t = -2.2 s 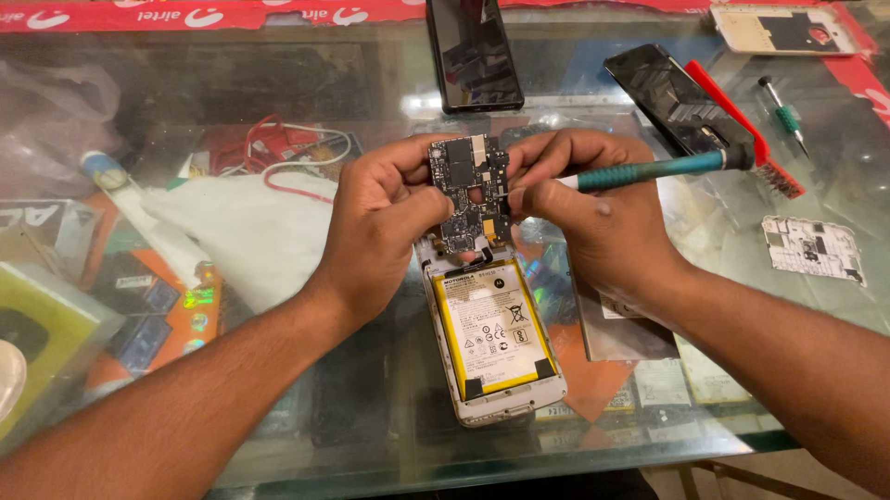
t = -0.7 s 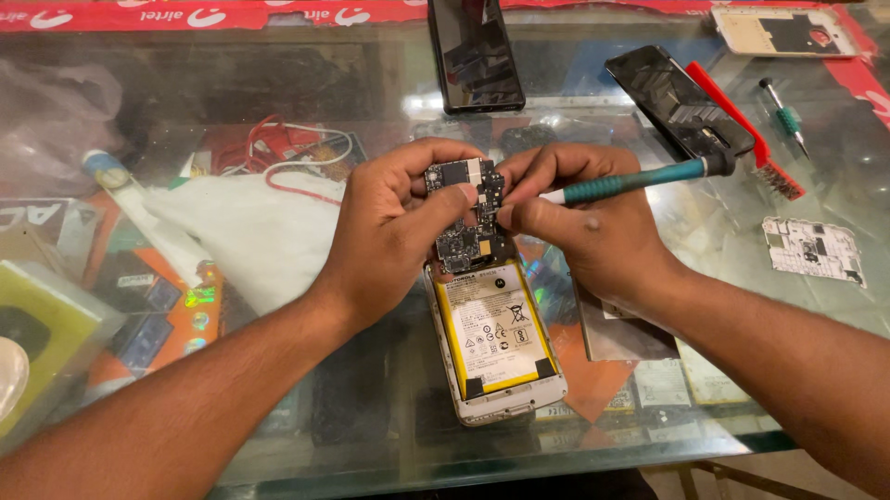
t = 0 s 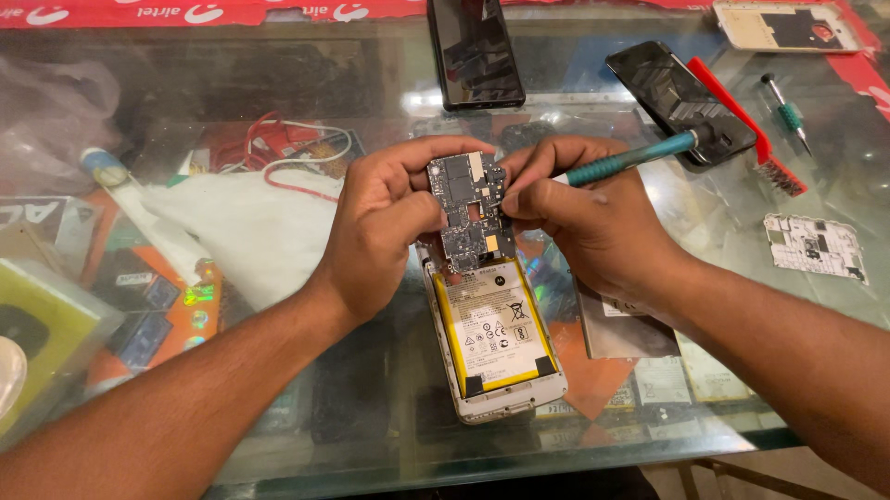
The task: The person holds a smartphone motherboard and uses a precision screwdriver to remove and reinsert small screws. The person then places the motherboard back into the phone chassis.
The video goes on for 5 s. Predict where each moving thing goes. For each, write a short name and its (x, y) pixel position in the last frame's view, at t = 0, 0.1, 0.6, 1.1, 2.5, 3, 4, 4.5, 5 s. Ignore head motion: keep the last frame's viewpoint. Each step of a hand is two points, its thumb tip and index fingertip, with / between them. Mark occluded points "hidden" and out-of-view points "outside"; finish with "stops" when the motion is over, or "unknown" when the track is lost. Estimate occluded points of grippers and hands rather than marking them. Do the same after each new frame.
black smartphone motherboard: (471, 210) (472, 211) (471, 214) (471, 216) (473, 215) (474, 214) (464, 165) (474, 179) (481, 164)
long teal precision screwdriver with black cap: (606, 167) (606, 166) (607, 166) (608, 175) (608, 173) (609, 171) (673, 134) (633, 162) (577, 102)
left hand: (434, 207)/(489, 156) (431, 205)/(488, 160) (423, 189)/(490, 160) (428, 190)/(490, 165) (427, 189)/(494, 165) (428, 185)/(494, 163) (437, 184)/(466, 174) (455, 190)/(437, 96) (467, 174)/(462, 113)
right hand: (518, 196)/(526, 193) (518, 197)/(525, 194) (518, 205)/(523, 199) (510, 208)/(517, 205) (514, 206)/(522, 201) (516, 203)/(524, 200) (621, 77)/(549, 125) (526, 163)/(515, 172) (550, 123)/(579, 135)

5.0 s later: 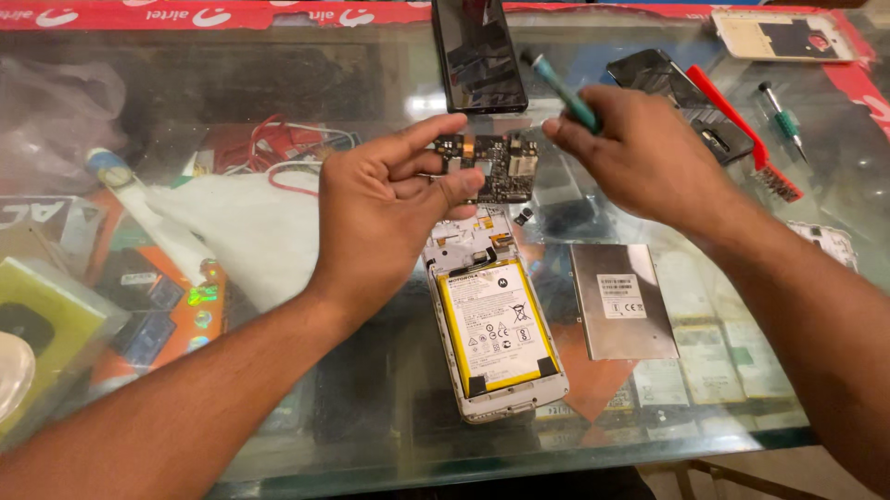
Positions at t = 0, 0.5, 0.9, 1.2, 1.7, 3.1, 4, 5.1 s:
black smartphone motherboard: (484, 168) (468, 163) (473, 167) (475, 168) (476, 187) (458, 183) (466, 187) (456, 200)
long teal precision screwdriver with black cap: (578, 108) (553, 167) (566, 175) (581, 183) stops
tiny black camera module: (523, 217) (523, 217) (528, 224) (554, 200) (509, 193) (500, 195) (503, 204) (526, 187)
left hand: (470, 178)/(465, 118) (444, 155)/(449, 125) (450, 174)/(455, 117) (458, 182)/(466, 129) (479, 213)/(477, 155) (490, 221)/(491, 186) (496, 224)/(493, 195) (455, 208)/(455, 174)
right hand: (552, 129)/(580, 140) (563, 174)/(567, 129) (553, 233)/(534, 217) (560, 203)/(559, 196) (537, 187)/(515, 187) (520, 211)/(511, 177) (526, 214)/(520, 193) (542, 197)/(533, 178)

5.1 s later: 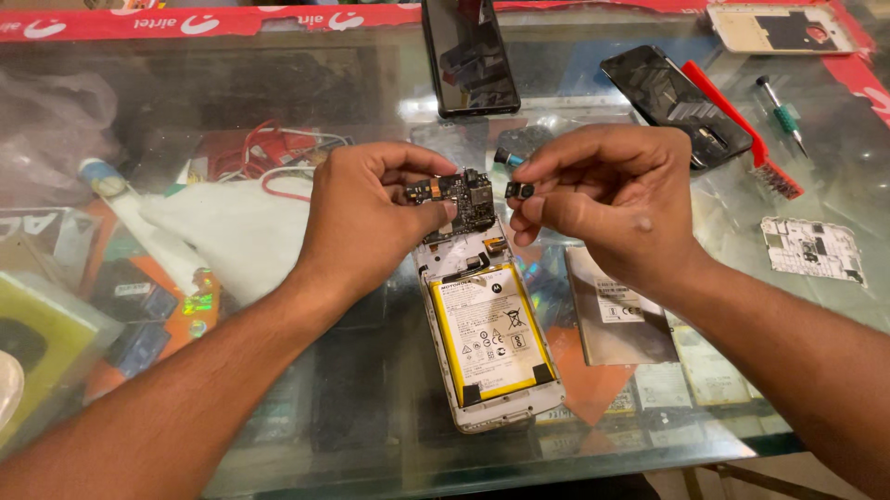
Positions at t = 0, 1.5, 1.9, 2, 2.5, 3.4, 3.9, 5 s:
black smartphone motherboard: (451, 203) (465, 198) (467, 195) (467, 198) (467, 200) (475, 209) stops
long teal precision screwdriver with black cap: (520, 164) (520, 164) (520, 164) (562, 177) (763, 55) (661, 201) (662, 215) (654, 214)
tiny black camera module: (519, 190) (490, 195) (476, 192) (478, 195) (477, 199) (487, 205) stops
left hand: (450, 211)/(449, 176) (484, 216)/(490, 186) (475, 206)/(479, 184) (476, 211)/(480, 190) (476, 212)/(478, 188) (481, 222)/(480, 196) (487, 229)/(486, 202) (479, 227)/(480, 202)
right hand: (536, 199)/(527, 179) (504, 211)/(513, 185) (556, 151)/(553, 128) (543, 180)/(553, 149) (748, 46)/(691, 151) (558, 214)/(574, 208) (551, 214)/(572, 212) (543, 218)/(561, 206)

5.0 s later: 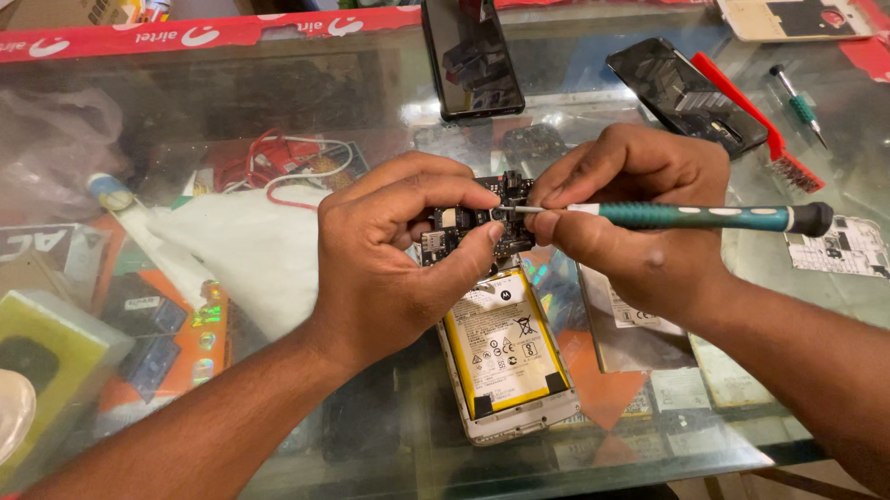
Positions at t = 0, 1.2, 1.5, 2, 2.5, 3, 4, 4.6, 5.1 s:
right hand: (551, 220)/(569, 207) (550, 212)/(565, 207) (555, 214)/(576, 214) (551, 207)/(569, 204) (552, 212)/(567, 204) (567, 184)/(582, 166) (538, 211)/(566, 197) (540, 218)/(567, 211) (534, 221)/(558, 209)

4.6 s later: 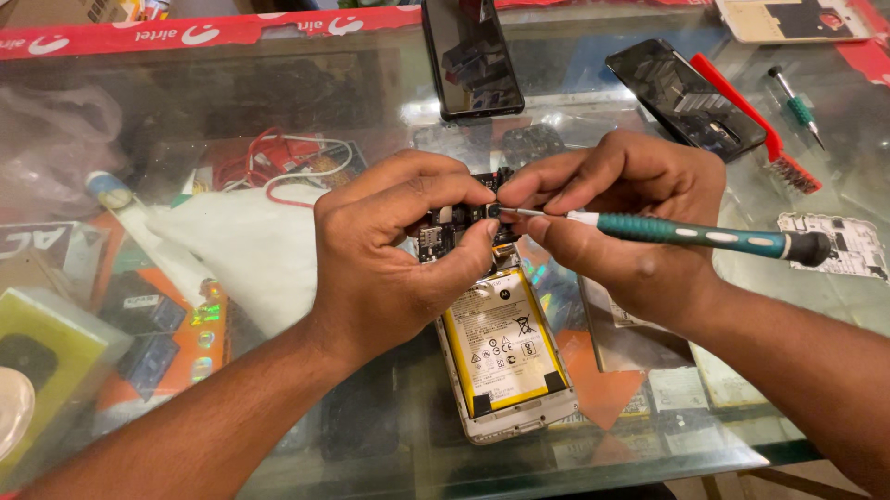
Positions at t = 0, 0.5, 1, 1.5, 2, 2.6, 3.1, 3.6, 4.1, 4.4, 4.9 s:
long teal precision screwdriver with black cap: (662, 231) (660, 227) (661, 207) (667, 209) (668, 212) (668, 215) (663, 214) (659, 216) (659, 214) (674, 209) (667, 229)
right hand: (540, 217)/(566, 211) (534, 221)/(558, 209) (538, 216)/(562, 200) (548, 210)/(566, 199) (549, 209)/(569, 202) (548, 208)/(565, 200) (546, 205)/(565, 200) (541, 208)/(562, 200) (542, 206)/(562, 199) (575, 164)/(567, 154) (533, 195)/(581, 198)

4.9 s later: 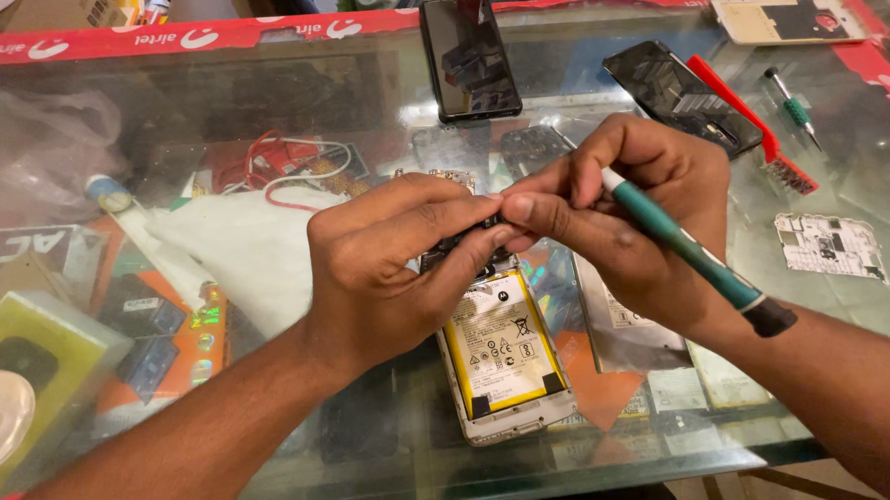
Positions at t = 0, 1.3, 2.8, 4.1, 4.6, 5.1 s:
long teal precision screwdriver with black cap: (665, 231) (682, 157) (637, 225) (624, 211) (625, 219) (623, 219)
tiny black camera module: (494, 218) (486, 189) (485, 204) (488, 220) stops
left hand: (495, 228)/(490, 196) (483, 203)/(473, 178) (483, 213)/(487, 186) (485, 224)/(489, 203) (483, 226)/(487, 203) (489, 230)/(494, 208)
right hand: (531, 197)/(579, 200) (562, 155)/(607, 150) (509, 205)/(504, 206) (514, 213)/(502, 217) (519, 218)/(504, 220) (517, 220)/(503, 218)

